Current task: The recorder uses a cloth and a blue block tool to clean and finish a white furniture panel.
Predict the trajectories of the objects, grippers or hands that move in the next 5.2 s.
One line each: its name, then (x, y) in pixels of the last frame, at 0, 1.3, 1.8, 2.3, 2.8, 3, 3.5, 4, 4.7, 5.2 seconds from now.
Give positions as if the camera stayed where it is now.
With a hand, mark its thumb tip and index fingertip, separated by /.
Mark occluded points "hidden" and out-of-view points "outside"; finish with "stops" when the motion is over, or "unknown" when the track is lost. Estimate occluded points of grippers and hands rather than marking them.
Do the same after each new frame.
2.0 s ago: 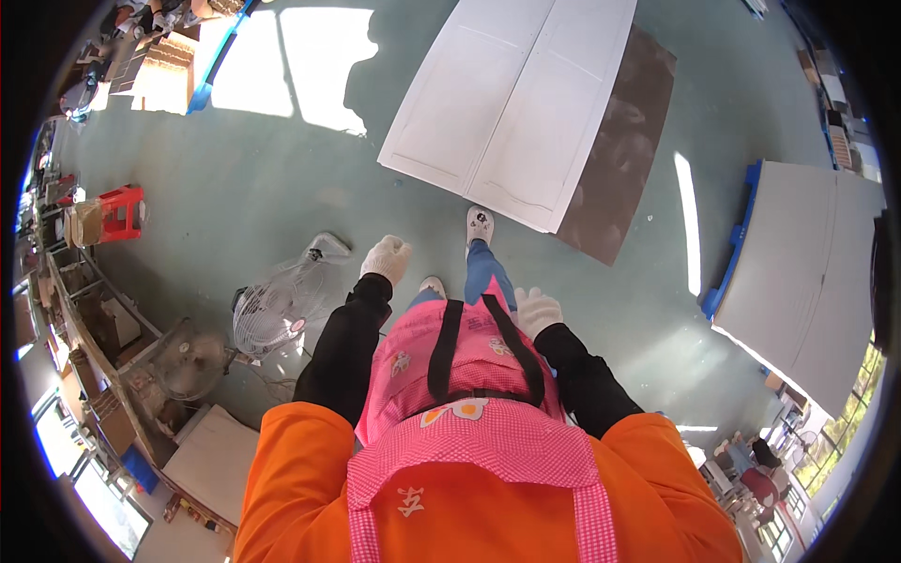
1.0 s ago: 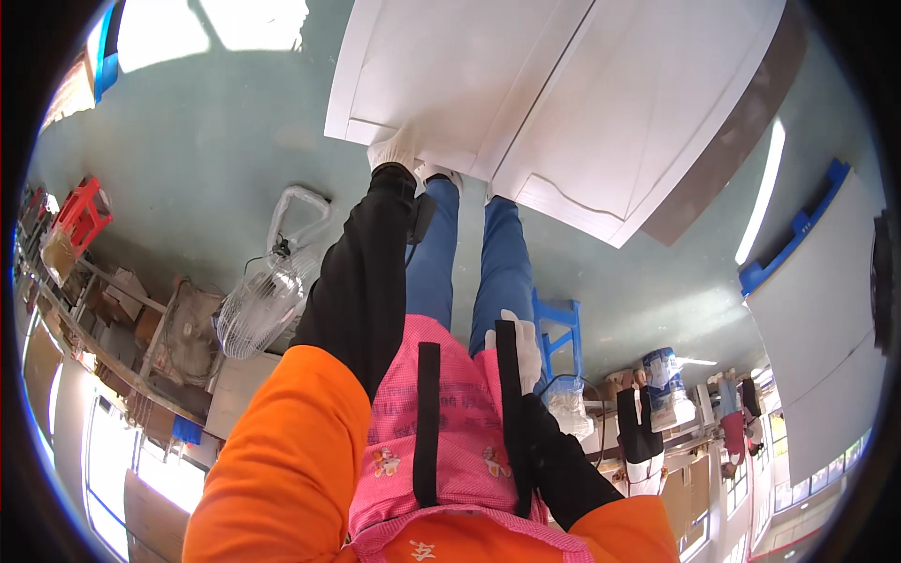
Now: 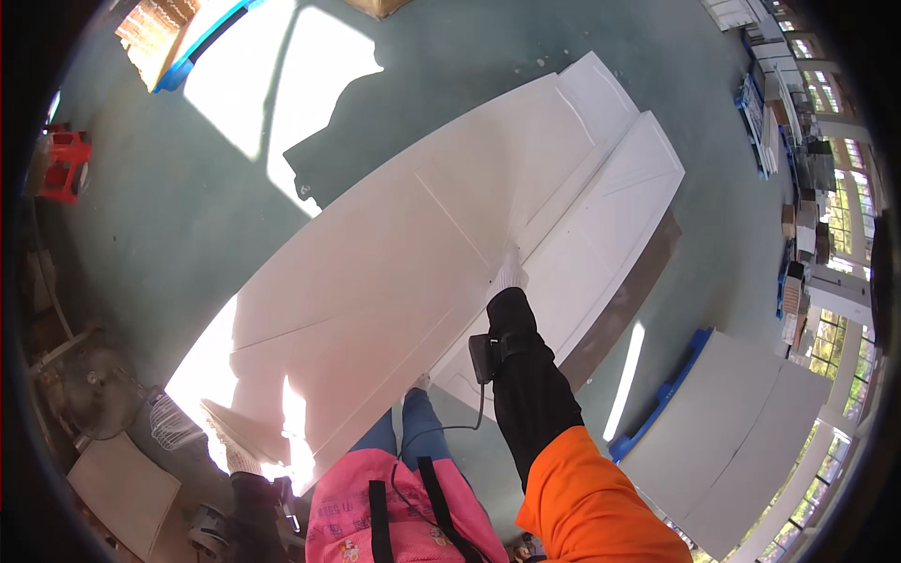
long white furniture panel: (401, 274) outside outside outside outside outside outside outside outside outside
left hand: (213, 414)/(229, 402) outside outside outside outside outside outside outside outside outside
right hand: (516, 240)/(503, 250) (328, 510)/(343, 516) outside outside outside outside outside outside outside outside

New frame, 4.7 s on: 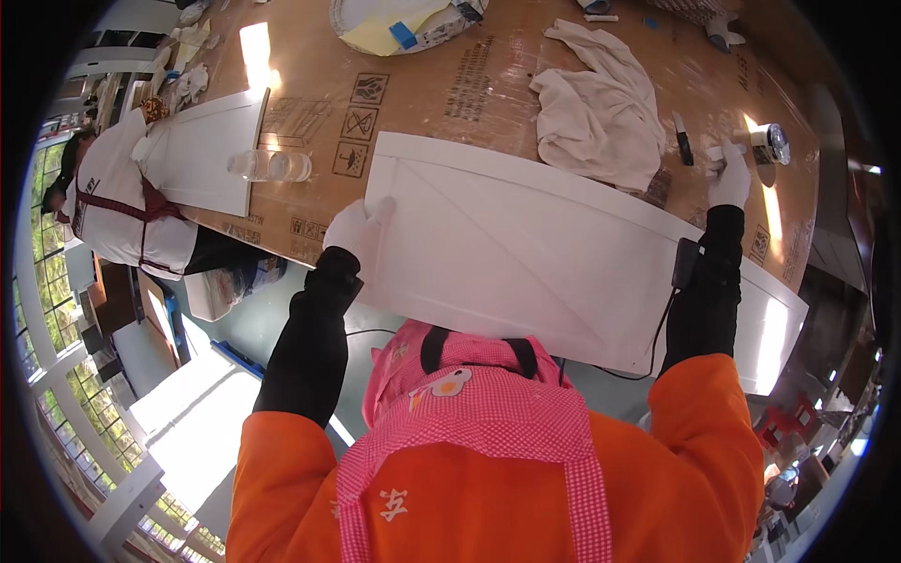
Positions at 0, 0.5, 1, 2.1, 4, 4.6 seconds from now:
long white furniture panel: (591, 267) (607, 278) stops
thin metal scraper blade: (717, 149) (644, 235) (578, 196) (586, 198) (550, 155) (530, 145)
left hand: (386, 199)/(376, 214) (430, 151)/(404, 120) unknown
right hand: (726, 140)/(723, 144) (642, 249)/(634, 244) (592, 214)/(602, 200) (582, 222)/(596, 197) (545, 178)/(553, 153) (531, 162)/(538, 143)

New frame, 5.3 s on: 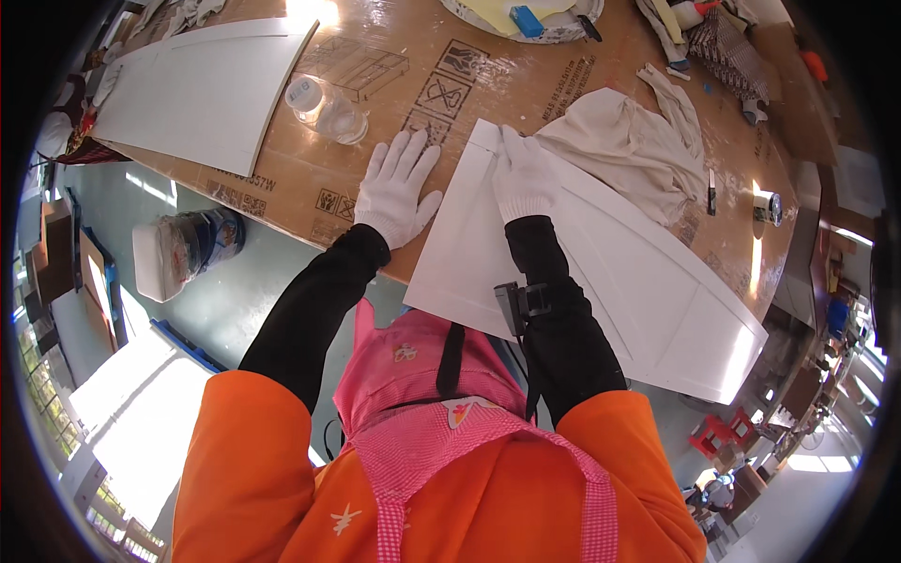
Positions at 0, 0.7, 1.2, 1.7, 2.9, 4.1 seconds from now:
thin metal scraper blade: (500, 137) (542, 269) (542, 269) (542, 269) (542, 269) hidden
right hand: (501, 148)/(507, 132) (571, 334)/(581, 321) (550, 385)/(559, 377) (551, 366)/(559, 358) (676, 403)/(686, 389) (690, 432)/(699, 409)

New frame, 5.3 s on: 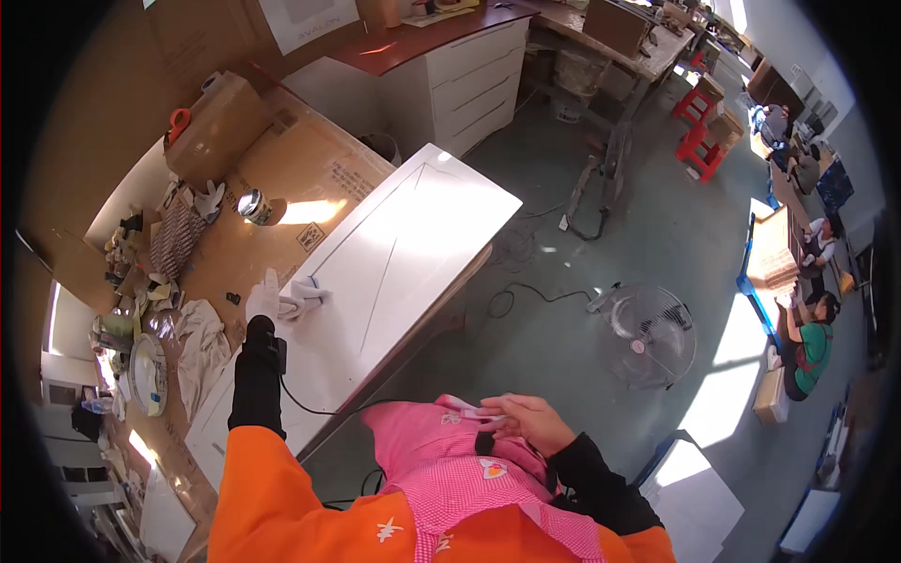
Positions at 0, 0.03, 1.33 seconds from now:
left hand: (260, 271)/(264, 289) (262, 276)/(261, 293) (565, 151)/(566, 164)
right hand: (504, 403)/(485, 402) (534, 395)/(517, 395) (616, 216)/(617, 221)

